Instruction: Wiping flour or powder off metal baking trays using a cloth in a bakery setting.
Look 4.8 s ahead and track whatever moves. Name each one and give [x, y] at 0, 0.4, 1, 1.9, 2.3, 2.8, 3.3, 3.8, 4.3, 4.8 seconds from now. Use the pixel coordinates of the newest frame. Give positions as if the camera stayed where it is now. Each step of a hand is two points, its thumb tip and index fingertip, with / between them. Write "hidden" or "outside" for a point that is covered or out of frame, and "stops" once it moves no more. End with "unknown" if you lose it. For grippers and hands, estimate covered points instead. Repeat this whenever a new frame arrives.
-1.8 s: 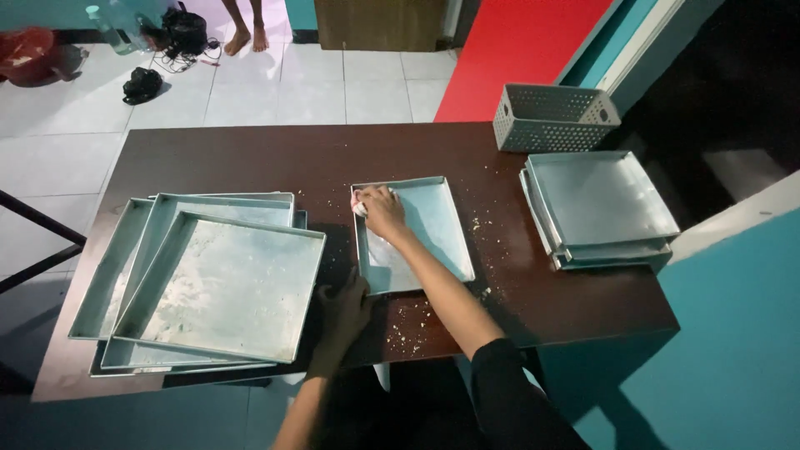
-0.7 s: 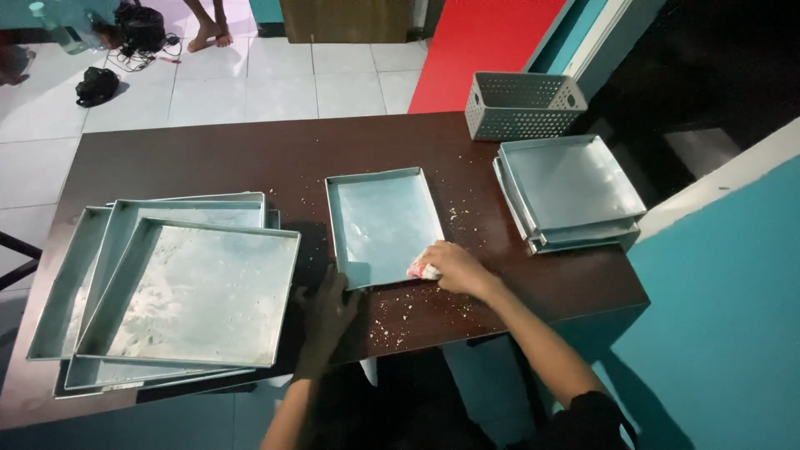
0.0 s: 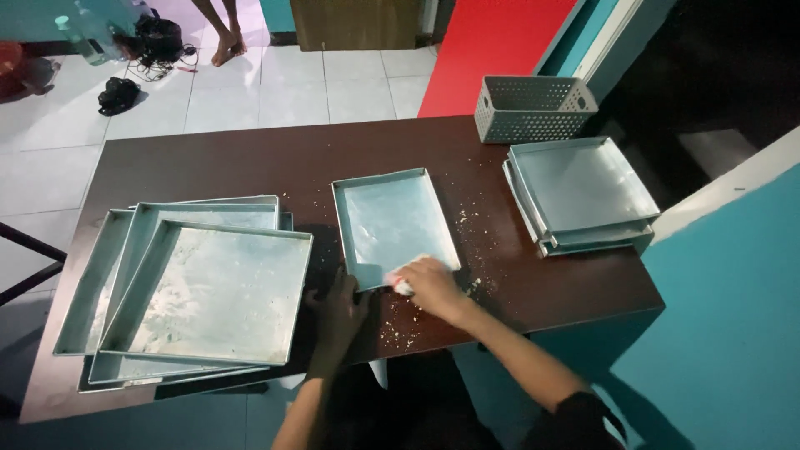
red and white cloth: [402, 283] [424, 258] [357, 200] [432, 264] [416, 222] [378, 181] [344, 209] [387, 284] [402, 276] [418, 269]
right hand: [416, 291]/[398, 280] [435, 256]/[432, 255] [358, 210]/[354, 196] [446, 276]/[436, 266] [419, 225]/[426, 217] [378, 185]/[382, 180] [350, 220]/[340, 205] [403, 285]/[383, 282] [418, 286]/[401, 275] [438, 280]/[421, 269]

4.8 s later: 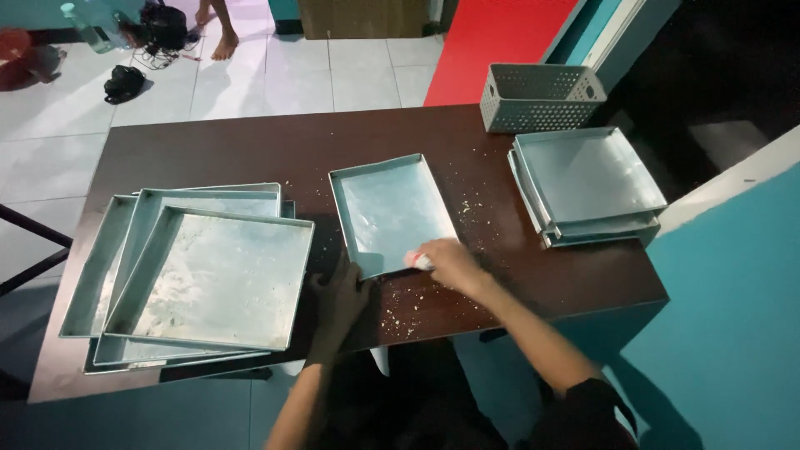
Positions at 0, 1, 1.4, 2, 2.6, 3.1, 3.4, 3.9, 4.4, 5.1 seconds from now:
red and white cloth: [420, 260] [436, 251] [412, 200] [341, 196] [413, 261] [406, 171] [415, 175] [437, 252] [385, 204] [447, 232]
left hand: [376, 279]/[361, 278] [374, 279]/[363, 277] [371, 281]/[361, 280] [370, 280]/[361, 279] [373, 278]/[361, 278] [376, 278]/[359, 278] [372, 278]/[358, 276] [376, 273]/[358, 273] [372, 279]/[358, 277] [385, 273]/[359, 257]
right hand: [440, 271]/[423, 260] [453, 262]/[444, 252] [413, 203]/[421, 200] [347, 205]/[339, 193] [427, 271]/[412, 258] [406, 163]/[405, 162] [416, 182]/[415, 170] [446, 260]/[438, 249] [391, 208]/[381, 202] [450, 245]/[443, 232]

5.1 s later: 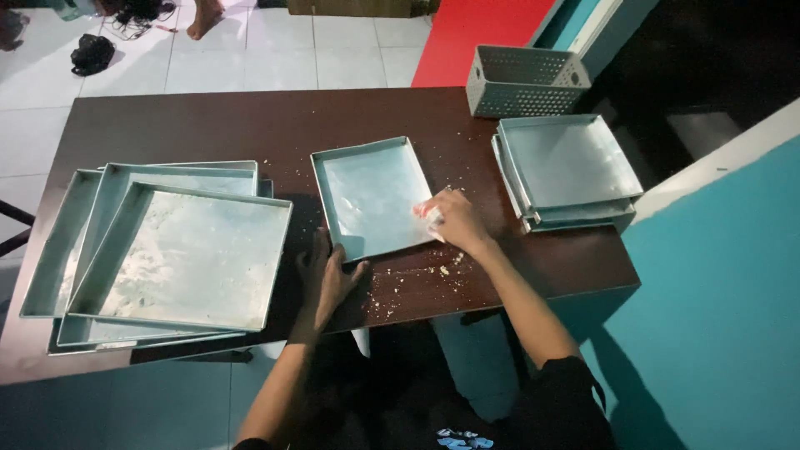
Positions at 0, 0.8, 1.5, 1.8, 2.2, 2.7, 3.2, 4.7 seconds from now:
small metal baking tray: [374, 198] [376, 147] [383, 218] [369, 219] [376, 216] [370, 214] [360, 215] [384, 197]
red and white cloth: [430, 215] [458, 158] [431, 182] [425, 207] [387, 232] [432, 219] [426, 202] [353, 152]
left hand: [366, 255]/[340, 238] [356, 215]/[357, 199] [345, 239]/[350, 240] [341, 228]/[337, 233] [364, 228]/[349, 234] [361, 235]/[345, 230] [362, 273]/[339, 247] [375, 244]/[362, 241]
right hand: [432, 228]/[425, 216] [446, 147]/[456, 130] [439, 188]/[434, 158] [433, 223]/[429, 193] [391, 256]/[376, 226] [432, 236]/[430, 208] [418, 215]/[431, 187] [360, 166]/[357, 140]

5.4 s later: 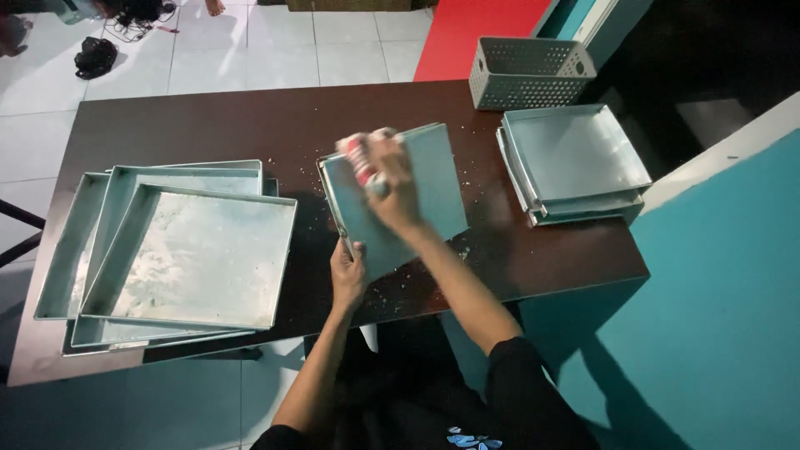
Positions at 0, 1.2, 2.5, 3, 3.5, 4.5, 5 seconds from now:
small metal baking tray: [394, 198] [398, 195] [397, 193] [392, 208] [391, 212] [384, 204] [375, 204]
red and white cloth: [364, 160] [399, 219] [365, 250] [340, 152] [424, 138] [369, 254] [398, 223]
left hand: [362, 235]/[367, 240] [339, 221]/[372, 234] [374, 246]/[340, 229] [338, 237]/[363, 241] [376, 240]/[363, 247] [341, 224]/[342, 226] [347, 229]/[330, 219]
right hand: [373, 176]/[368, 154] [401, 229]/[395, 205] [357, 267]/[354, 239] [347, 163]/[343, 142] [418, 136]/[425, 126] [363, 283]/[363, 247] [395, 233]/[396, 214]

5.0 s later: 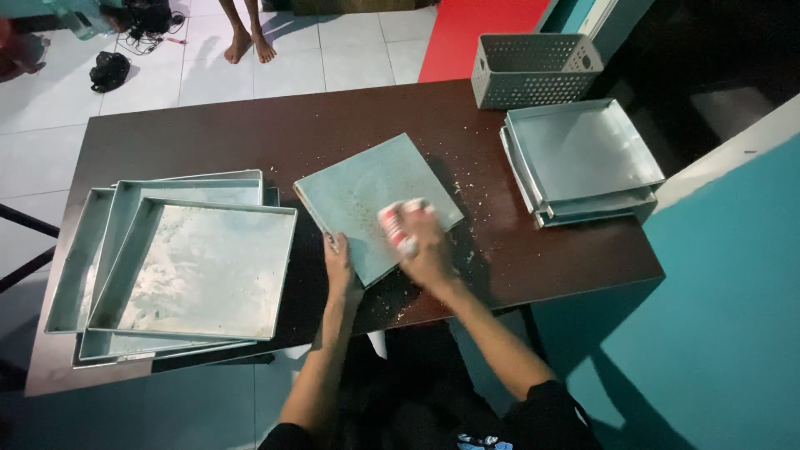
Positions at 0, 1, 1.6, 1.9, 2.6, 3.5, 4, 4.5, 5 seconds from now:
small metal baking tray: [379, 206] [393, 208] [390, 218] [387, 207] [402, 211] [396, 211] [385, 196] [384, 201] [381, 188]
red and white cloth: [401, 225] [415, 165] [412, 136] [363, 220] [373, 208] [370, 196] [388, 252] [357, 230] [379, 273]
left hand: [351, 232]/[334, 222] [353, 240]/[338, 222] [360, 239]/[348, 221] [345, 234]/[347, 221] [363, 233]/[351, 217] [354, 236]/[347, 217] [336, 223]/[333, 212] [335, 227]/[338, 215] [334, 220]/[327, 218]
right hand: [398, 236]/[399, 217] [418, 185]/[417, 156] [404, 144]/[414, 125] [369, 246]/[360, 217] [368, 232]/[366, 204] [369, 210]/[363, 193] [393, 265]/[386, 249] [353, 250]/[345, 225] [385, 279]/[366, 268]

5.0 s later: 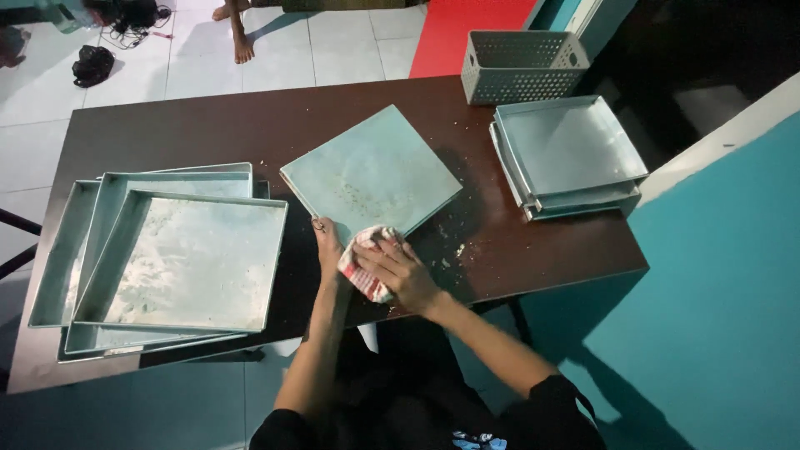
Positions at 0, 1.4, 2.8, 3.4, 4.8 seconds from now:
small metal baking tray: [370, 180] [372, 187] [381, 204] [374, 186] [391, 194]
red and white cloth: [369, 264] [364, 238] [435, 162] [405, 218] [338, 184]
left hand: [323, 211]/[316, 210] [339, 221]/[317, 216] [339, 229]/[335, 215] [343, 217]/[332, 209] [351, 215]/[333, 202]
right hand: [375, 270]/[356, 260] [361, 263]/[356, 235] [426, 165]/[445, 163] [413, 228]/[403, 205] [344, 211]/[329, 169]

